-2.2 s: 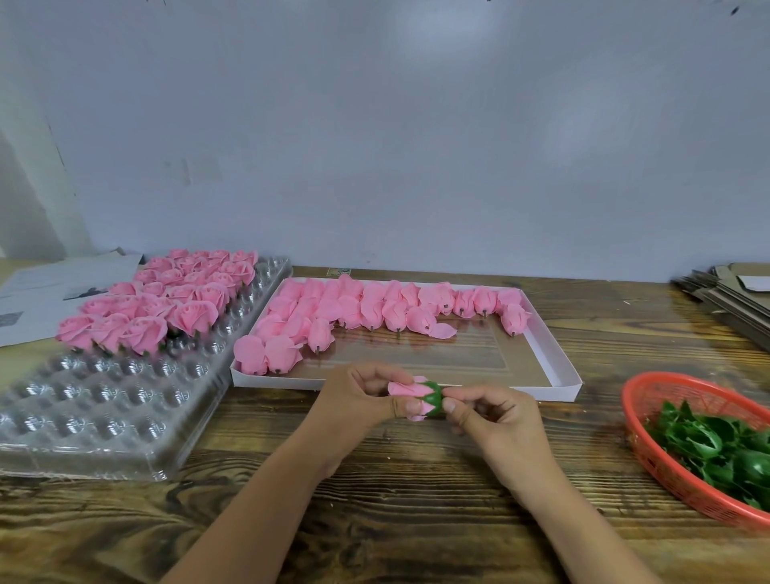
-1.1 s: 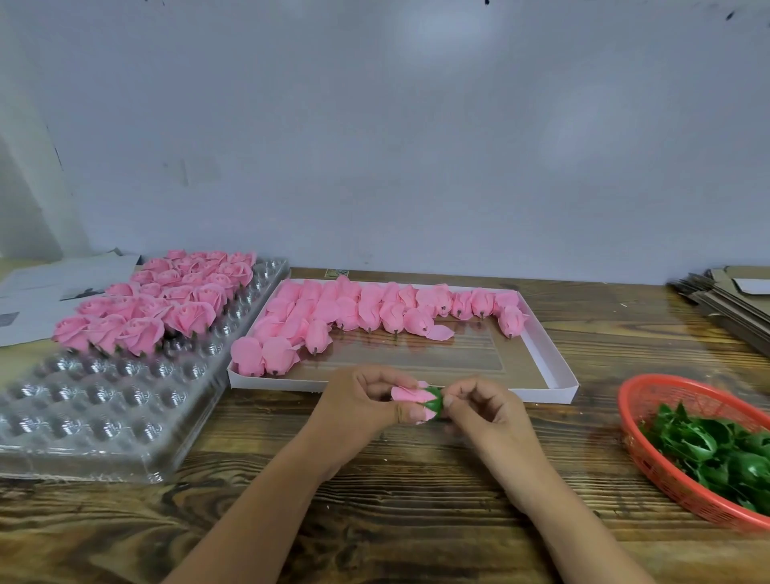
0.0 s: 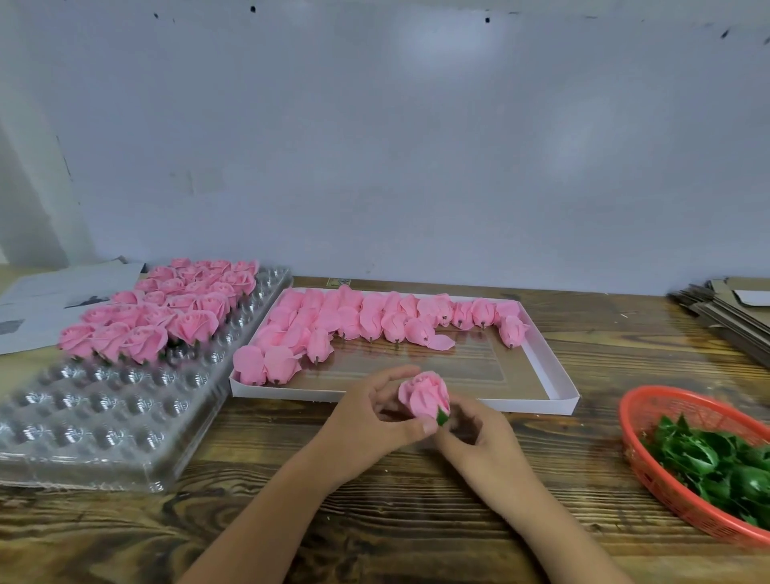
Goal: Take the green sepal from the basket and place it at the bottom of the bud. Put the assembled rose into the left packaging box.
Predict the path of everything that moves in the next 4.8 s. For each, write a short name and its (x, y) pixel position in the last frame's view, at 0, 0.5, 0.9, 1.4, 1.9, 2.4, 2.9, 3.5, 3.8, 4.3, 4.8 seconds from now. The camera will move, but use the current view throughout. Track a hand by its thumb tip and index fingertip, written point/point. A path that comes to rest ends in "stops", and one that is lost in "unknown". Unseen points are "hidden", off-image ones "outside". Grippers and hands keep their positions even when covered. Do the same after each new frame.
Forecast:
pink rose with green sepal: (426, 397) (439, 405) (442, 410) (413, 421) (427, 429) (422, 415) (424, 416) (429, 411) (421, 419) (246, 336) (165, 342)
left hand: (436, 424)/(427, 371) (443, 431)/(434, 371) (430, 419)/(425, 384) (457, 412)/(462, 408) (436, 397)/(443, 381) (455, 420)/(459, 398) (446, 405)/(455, 394) (451, 442)/(441, 374) (432, 440)/(446, 387) (274, 354)/(267, 321) (180, 360)/(173, 337)
right hand: (420, 425)/(415, 394) (414, 431)/(404, 403) (415, 444)/(403, 402) (391, 442)/(368, 428) (398, 433)/(387, 413) (406, 441)/(386, 425) (405, 424)/(395, 424) (402, 427)/(409, 396) (403, 446)/(426, 373) (406, 440)/(426, 370) (410, 437)/(422, 373)

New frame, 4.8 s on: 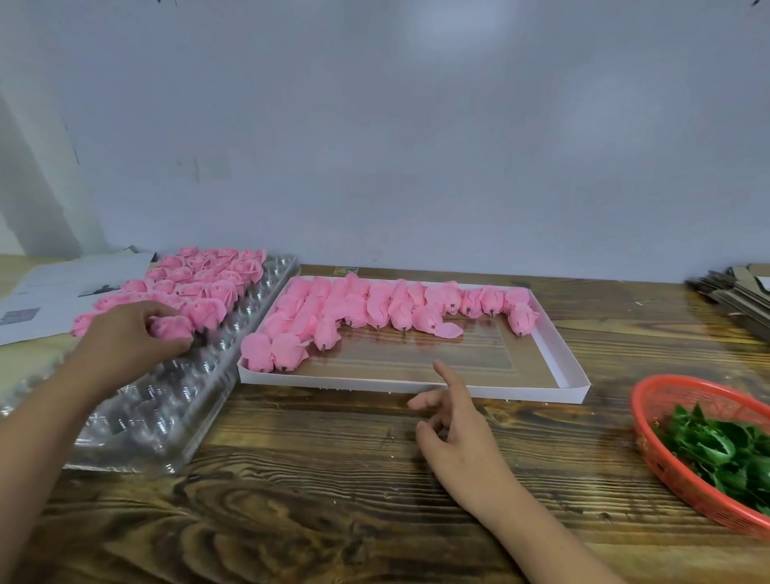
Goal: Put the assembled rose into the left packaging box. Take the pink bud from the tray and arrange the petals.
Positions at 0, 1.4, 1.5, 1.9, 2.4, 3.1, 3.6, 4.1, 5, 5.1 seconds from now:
pink rose with green sepal: (172, 329) (189, 332) (190, 332) (190, 332) (189, 334) (179, 332) stops
left hand: (189, 347)/(182, 325) (178, 350)/(187, 319) (180, 350)/(189, 318) (179, 347)/(190, 322) (180, 348)/(189, 330) (239, 320)/(245, 302) (387, 385)/(380, 409) (390, 397)/(382, 420) (385, 388)/(380, 409) (384, 386)/(380, 409)
right hand: (417, 424)/(429, 360) (418, 422)/(422, 366) (416, 423)/(421, 365) (418, 423)/(420, 366) (418, 423)/(420, 365) (419, 422)/(415, 373) (418, 425)/(409, 407) (502, 320)/(510, 332) (510, 332)/(520, 327) (508, 324)/(510, 329)

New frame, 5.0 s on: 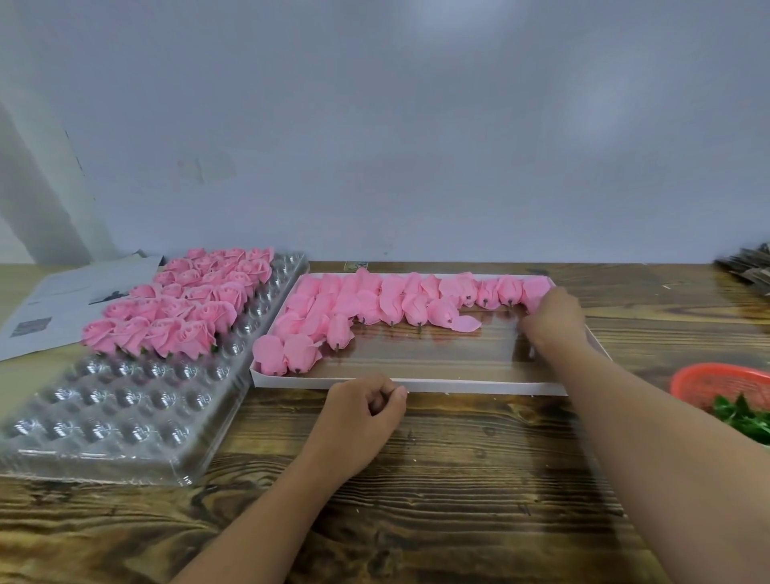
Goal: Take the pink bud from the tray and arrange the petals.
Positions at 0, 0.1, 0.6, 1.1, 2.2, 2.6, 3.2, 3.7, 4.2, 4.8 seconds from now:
pink rose bud: (535, 300) (533, 299) (463, 346) (415, 375) (402, 374) (430, 382) (444, 409) (431, 395) (439, 398) (442, 393)
left hand: (403, 388)/(400, 411) (402, 387)/(399, 410) (447, 372)/(454, 373) (461, 369)/(462, 353) (460, 362)/(444, 339) (468, 386)/(460, 359) (460, 423)/(456, 385) (450, 401)/(443, 374) (456, 423)/(453, 373) (454, 418)/(452, 390)
right hand: (531, 324)/(541, 318) (528, 314)/(531, 320) (461, 362)/(463, 351) (421, 404)/(408, 371) (411, 408)/(403, 394) (439, 390)/(416, 386) (446, 398)/(428, 417) (436, 393)/(432, 374) (449, 385)/(438, 374) (454, 380)/(437, 368)

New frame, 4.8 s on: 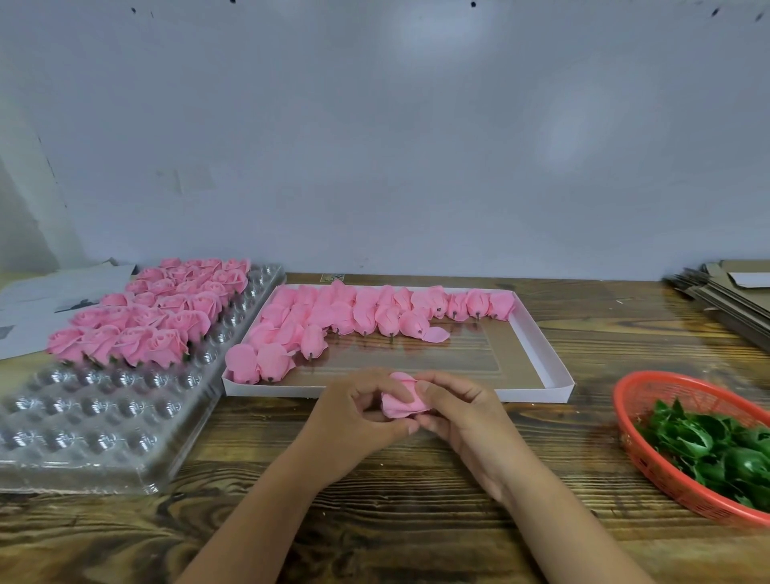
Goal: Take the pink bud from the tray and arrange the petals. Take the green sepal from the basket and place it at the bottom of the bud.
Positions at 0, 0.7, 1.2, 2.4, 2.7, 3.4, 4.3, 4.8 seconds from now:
green sepal: hidden hidden hidden hidden (715, 394) hidden (426, 383) (420, 380)
left hand: (418, 422)/(416, 395) (414, 404)/(418, 389) (396, 390)/(400, 380) (395, 391)/(397, 382) (394, 390)/(397, 379) stops
right hand: (418, 385)/(403, 375) (418, 382)/(398, 377) (468, 362)/(454, 359) (701, 407)/(692, 412) (720, 410)/(700, 401) (724, 359)/(735, 385) (428, 396)/(427, 371) (418, 399)/(420, 375)

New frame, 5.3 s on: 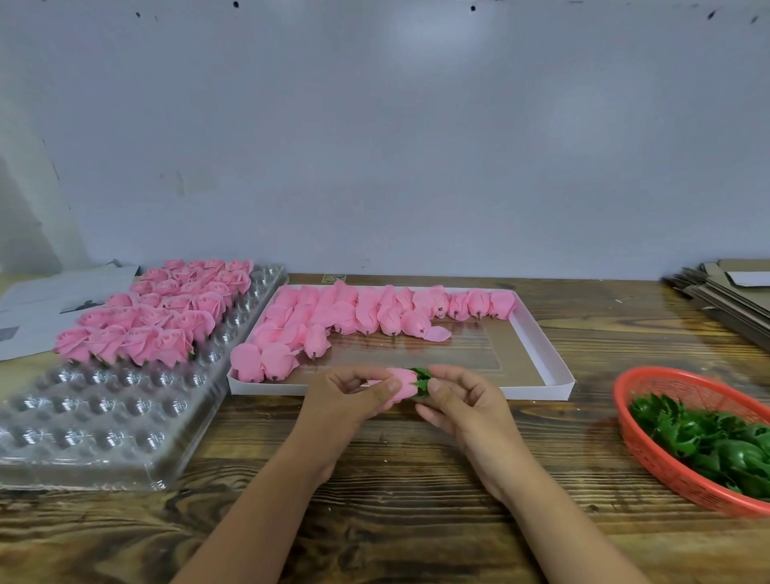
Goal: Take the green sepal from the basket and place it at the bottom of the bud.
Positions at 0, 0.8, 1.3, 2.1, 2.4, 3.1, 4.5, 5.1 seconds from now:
pink rose bud: (401, 384) (399, 385) (397, 391) (397, 396) (400, 392) (383, 400) (391, 395) (377, 408)
left hand: (398, 383)/(399, 374) (399, 383)/(403, 374) (405, 389)/(405, 381) (409, 394)/(408, 380) (400, 395)/(402, 381) (428, 409)/(432, 397) (425, 396)/(429, 372) (422, 395)/(427, 403)
right hand: (429, 386)/(424, 369) (420, 395)/(416, 374) (421, 398)/(418, 389) (414, 409)/(411, 381) (408, 419)/(407, 375) (389, 420)/(368, 415) (389, 419)/(375, 414) (384, 437)/(369, 423)

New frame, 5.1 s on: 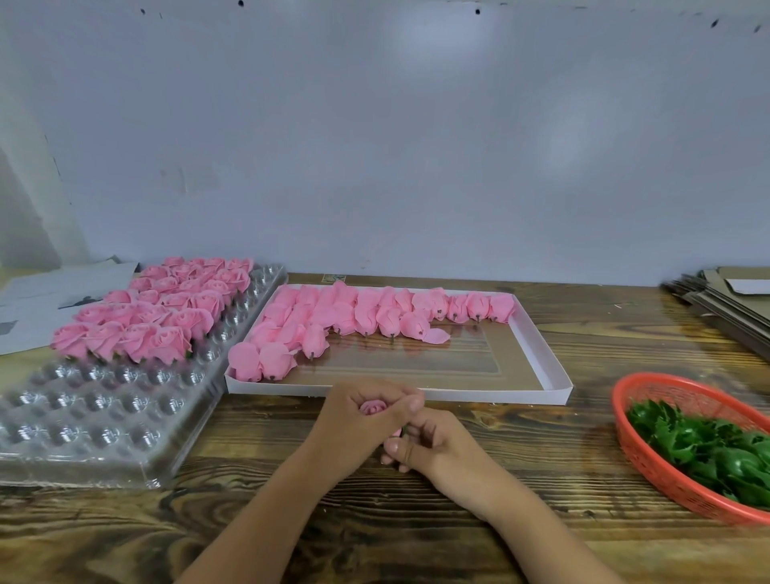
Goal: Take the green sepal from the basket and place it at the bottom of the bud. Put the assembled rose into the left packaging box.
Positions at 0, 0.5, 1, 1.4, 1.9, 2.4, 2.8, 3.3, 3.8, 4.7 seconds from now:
pink rose bud: (374, 409) (391, 398) (387, 403) (395, 391) (390, 391) (389, 395) (379, 393) (107, 361) (147, 360) (149, 361)
green sepal: hidden hidden hidden hidden (414, 401) (410, 403) (401, 399) (141, 366) hidden hidden
left hand: (419, 397)/(425, 405) (432, 416)/(418, 355) (425, 412)/(428, 384) (418, 415)/(415, 362) (402, 404)/(404, 363) (403, 410)/(402, 373) (393, 410)/(393, 372) (135, 381)/(133, 340) (160, 377)/(173, 358) (147, 377)/(162, 341)
right hand: (381, 439)/(366, 424) (392, 421)/(373, 415) (388, 428)/(375, 428) (397, 409)/(380, 392) (400, 412)/(393, 373) (414, 404)/(402, 387) (419, 390)/(403, 383) (419, 390)/(405, 378) (412, 400)/(405, 379) (412, 403)/(404, 379)

